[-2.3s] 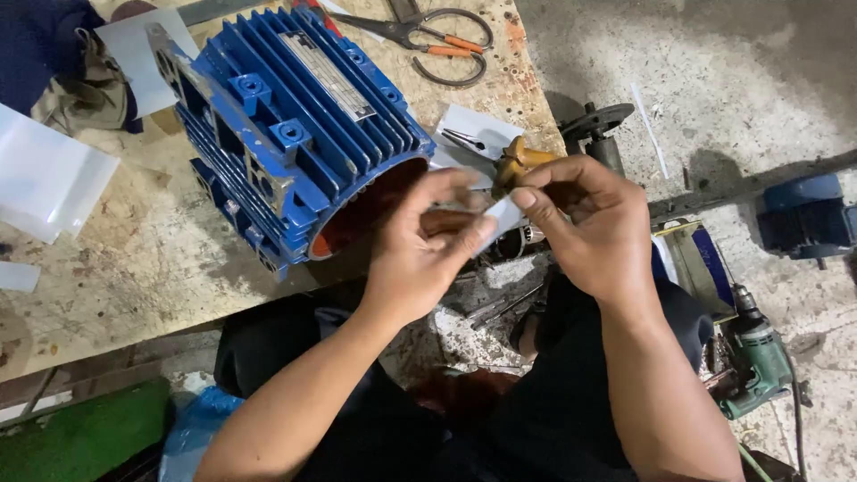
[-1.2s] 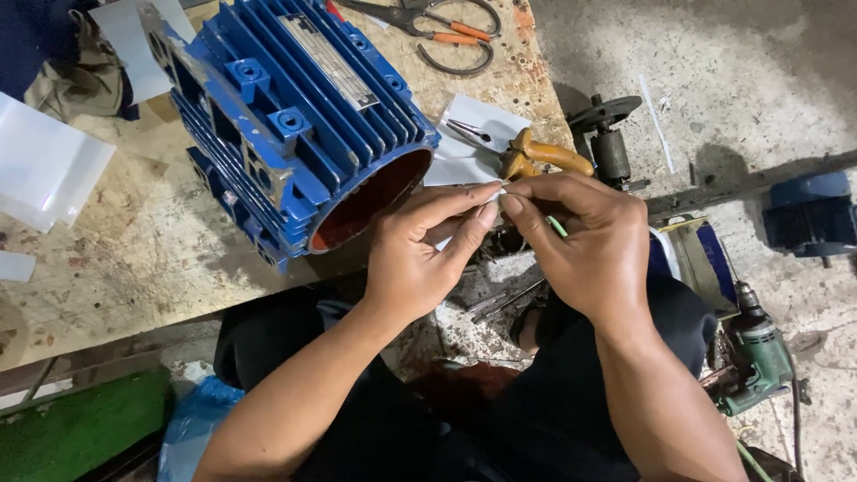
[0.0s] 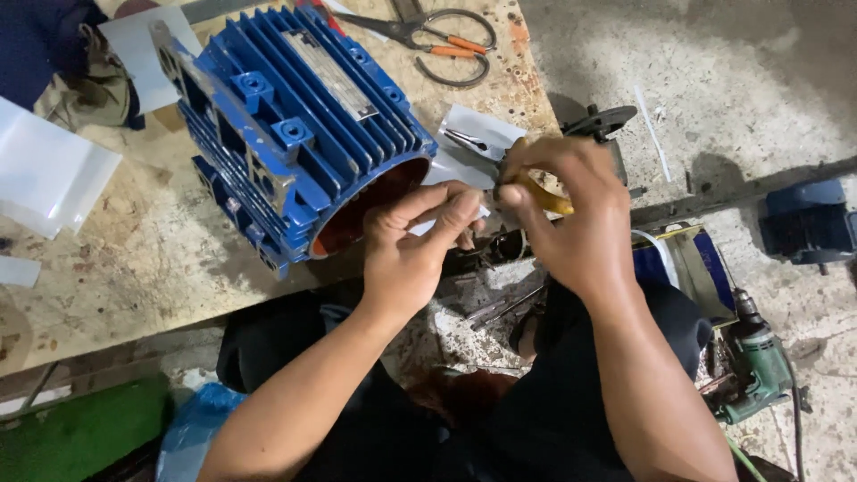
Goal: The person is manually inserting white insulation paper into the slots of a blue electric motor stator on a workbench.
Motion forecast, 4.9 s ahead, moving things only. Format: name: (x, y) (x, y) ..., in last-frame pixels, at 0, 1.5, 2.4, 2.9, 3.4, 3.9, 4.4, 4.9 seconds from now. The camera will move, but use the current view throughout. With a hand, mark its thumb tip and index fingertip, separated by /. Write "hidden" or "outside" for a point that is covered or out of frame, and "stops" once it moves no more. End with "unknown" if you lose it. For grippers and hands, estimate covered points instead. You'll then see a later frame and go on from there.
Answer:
yellow-handled needle-nose pliers: (513, 162) (517, 236) (499, 171) (500, 155) stops
white insulation paper strip: (450, 218) (443, 197) (462, 212) (486, 222) (494, 209) (497, 228) (484, 225) (475, 189)
left hand: (483, 202)/(484, 205) (478, 204)/(477, 185) (462, 209)/(474, 183) (488, 215)/(486, 198) (490, 197)/(486, 176) (489, 214)/(493, 193) (485, 213)/(474, 184) (477, 204)/(457, 192)
right hand: (502, 185)/(510, 164) (487, 244)/(502, 210) (496, 186)/(490, 149) (499, 205)/(503, 192) (500, 191)/(503, 182) (511, 199)/(490, 183) (512, 184)/(483, 167) (516, 168)/(497, 161)

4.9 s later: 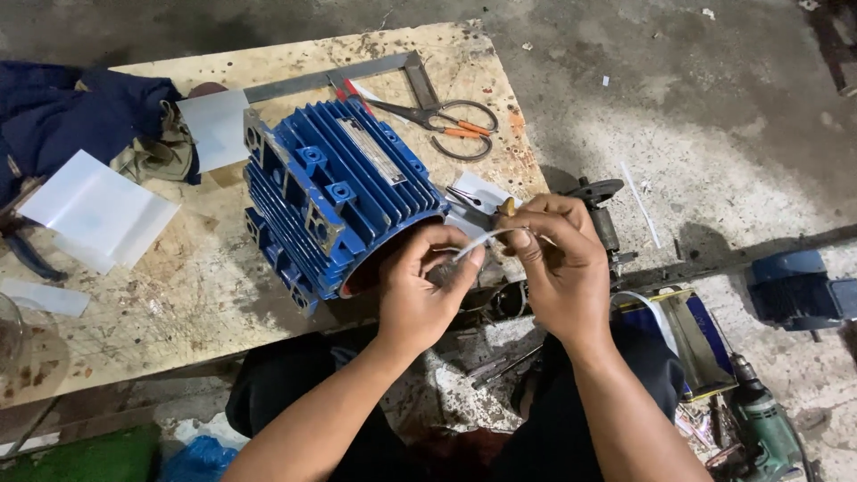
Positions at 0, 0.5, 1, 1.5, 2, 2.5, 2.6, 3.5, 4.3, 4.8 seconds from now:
blue finned motor stator housing: (343, 199) (343, 199) (343, 199) (343, 199) (343, 199) (343, 199) (343, 199) (343, 199) (359, 178) (360, 176)
white insulation paper strip: (485, 240) (491, 263) (497, 286) (493, 275) (475, 258) (468, 252) (463, 255) (466, 298) hidden hidden
left hand: (486, 253)/(470, 243) (486, 252)/(487, 236) (493, 276)/(494, 260) (491, 265)/(486, 250) (482, 261)/(475, 234) (426, 368)/(422, 346) (366, 309)/(320, 274) (460, 312)/(458, 284) (422, 185)/(305, 83) (418, 182)/(319, 84)
right hand: (519, 224)/(503, 218) (496, 242)/(499, 237) (505, 259)/(494, 246) (502, 243)/(494, 225) (476, 272)/(474, 255) (459, 270)/(469, 237) (457, 276)/(466, 243) (459, 307)/(464, 285) (421, 225)/(431, 234) (421, 223)/(426, 221)

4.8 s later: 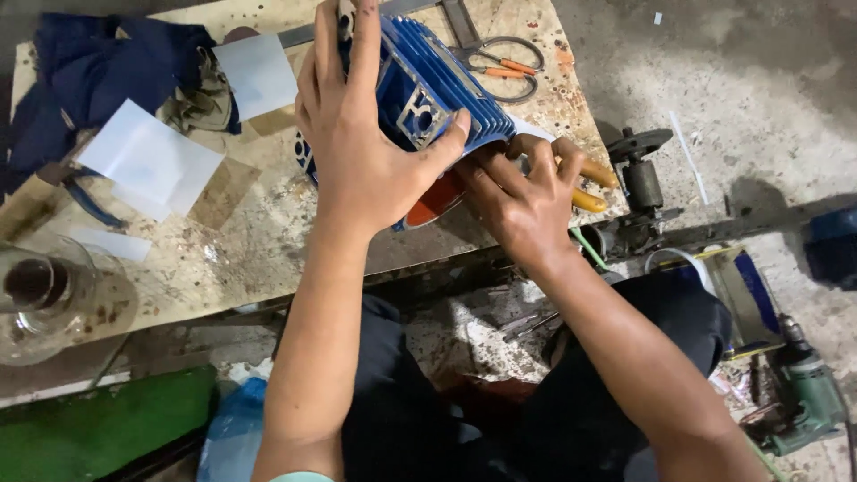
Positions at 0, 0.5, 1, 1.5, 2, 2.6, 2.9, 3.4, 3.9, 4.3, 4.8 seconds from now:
blue finned motor stator housing: (406, 114) (407, 114) (410, 109) (412, 108) (412, 109) (415, 109) (419, 111) (420, 111) (389, 131) (367, 138) (384, 133)
yellow-handled needle-nose pliers: (557, 171) (557, 171) (557, 171) (557, 171) (557, 171) (557, 171) (557, 171) (557, 171) (556, 160) (547, 166) (548, 148)
left hand: (467, 117)/(369, 3) (469, 109)/(366, 7) (475, 107)/(376, 16) (478, 111)/(378, 20) (477, 109)/(379, 16) (473, 113)/(386, 22) (473, 114)/(390, 17) (472, 114)/(393, 20) (503, 205)/(521, 169) (464, 240)/(480, 223) (365, 144)/(380, 107)
right hand: (465, 166)/(471, 164) (467, 157)/(477, 169) (462, 188)/(474, 171) (461, 169)/(468, 175) (460, 172)/(470, 177) (483, 177)/(477, 172) (497, 177)/(488, 194) (480, 168)/(479, 180) (533, 172)/(555, 136) (541, 189)/(556, 132) (520, 186)/(559, 111)

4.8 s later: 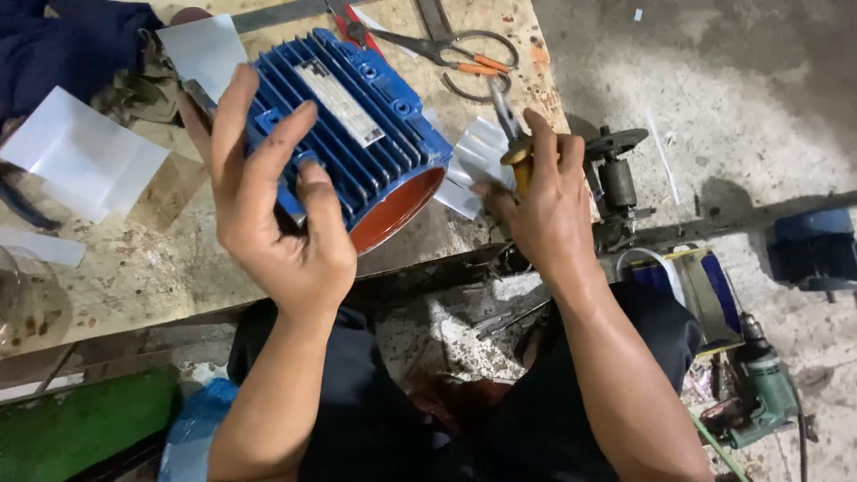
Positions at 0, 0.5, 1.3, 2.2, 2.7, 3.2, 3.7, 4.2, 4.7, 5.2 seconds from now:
blue finned motor stator housing: (335, 138) (353, 126) (406, 133) (382, 132) stops
yellow-handled needle-nose pliers: (520, 151) (492, 159) (497, 171) (594, 200) (610, 186) (606, 226) (608, 225) (607, 241) (587, 252) (569, 253)
white insulation paper strip: hidden hidden hidden (547, 170) (554, 207) (542, 220) (527, 233) (498, 235) (503, 231) (490, 240)
left hand: (304, 155)/(321, 114) (399, 206)/(233, 79) (471, 221)/(465, 58) (541, 204)/(538, 189) (543, 220)/(535, 209) (551, 222)/(548, 207) (547, 233)/(552, 216) (517, 231)/(528, 217) (527, 230)/(522, 217) (513, 219)/(521, 226)
right hand: (489, 192)/(529, 116) (463, 172)/(484, 139) (499, 180)/(509, 146) (554, 189)/(575, 166) (592, 189)/(597, 152) (559, 224)/(581, 235) (568, 225)/(553, 232) (528, 226)/(538, 229) (536, 217)/(541, 236) (532, 227)/(535, 227)

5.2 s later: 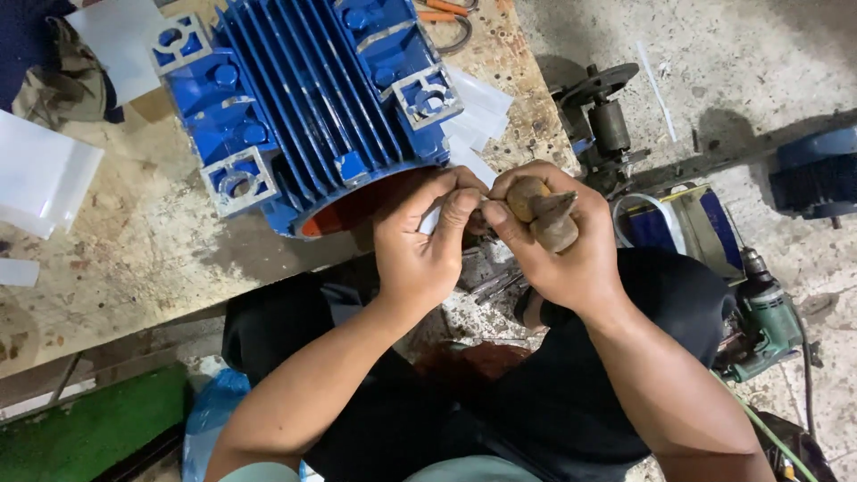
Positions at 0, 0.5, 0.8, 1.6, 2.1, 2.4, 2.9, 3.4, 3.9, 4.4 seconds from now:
yellow-handled needle-nose pliers: (544, 216) (534, 217) (528, 227) (527, 222) (534, 207) (549, 210) (589, 201) (586, 197) (571, 207) (554, 220)
white insulation paper strip: (449, 214) (444, 196) (435, 197) (437, 205) (452, 202) (475, 210) (497, 211) (489, 217) (473, 222) (472, 222)
left hand: (471, 188)/(482, 195) (471, 186)/(476, 175) (467, 192)/(469, 169) (463, 196)/(462, 175) (463, 198)/(475, 171) (478, 201)/(464, 193) (506, 212)/(510, 185) (501, 213)/(508, 193) (495, 215)/(501, 203) (497, 210)/(501, 189)
right hand: (492, 196)/(496, 195) (502, 233)/(504, 194) (509, 244)/(493, 204) (483, 217)/(500, 183) (496, 199)/(510, 165) (496, 216)/(497, 177) (516, 202)/(568, 223) (521, 190)/(514, 186) (509, 213)/(509, 202) (512, 196)/(516, 194)

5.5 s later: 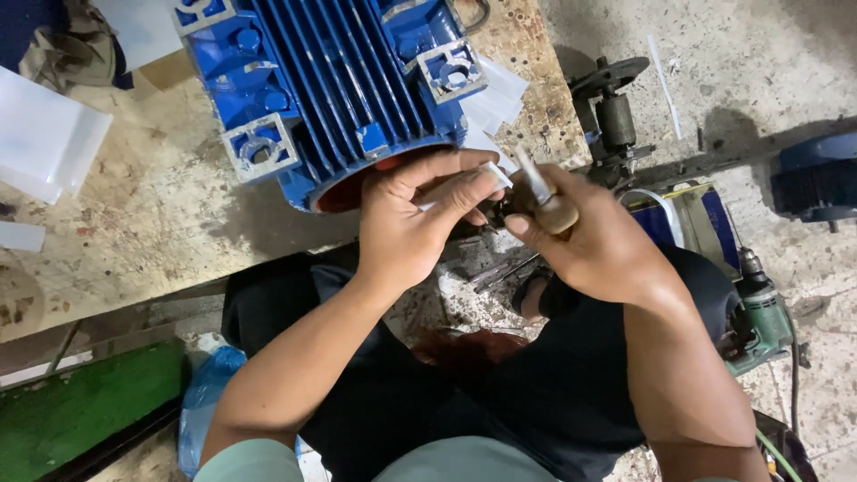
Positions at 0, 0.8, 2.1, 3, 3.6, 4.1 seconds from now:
yellow-handled needle-nose pliers: (552, 210) (593, 196) (544, 213) (542, 131) (497, 103) (497, 103)
white insulation paper strip: (469, 187) (491, 197) (462, 185) (492, 191) (466, 220) (483, 196)
left hand: (496, 180)/(494, 164) (511, 194)/(509, 172) (488, 172)/(484, 149) (482, 187)/(489, 165) (468, 208)/(483, 183) (483, 210)/(487, 181)
right hand: (515, 226)/(508, 199) (528, 190)/(538, 178) (514, 228)/(517, 202) (543, 167)/(568, 119) (469, 208)/(466, 203) (501, 187)/(510, 183)

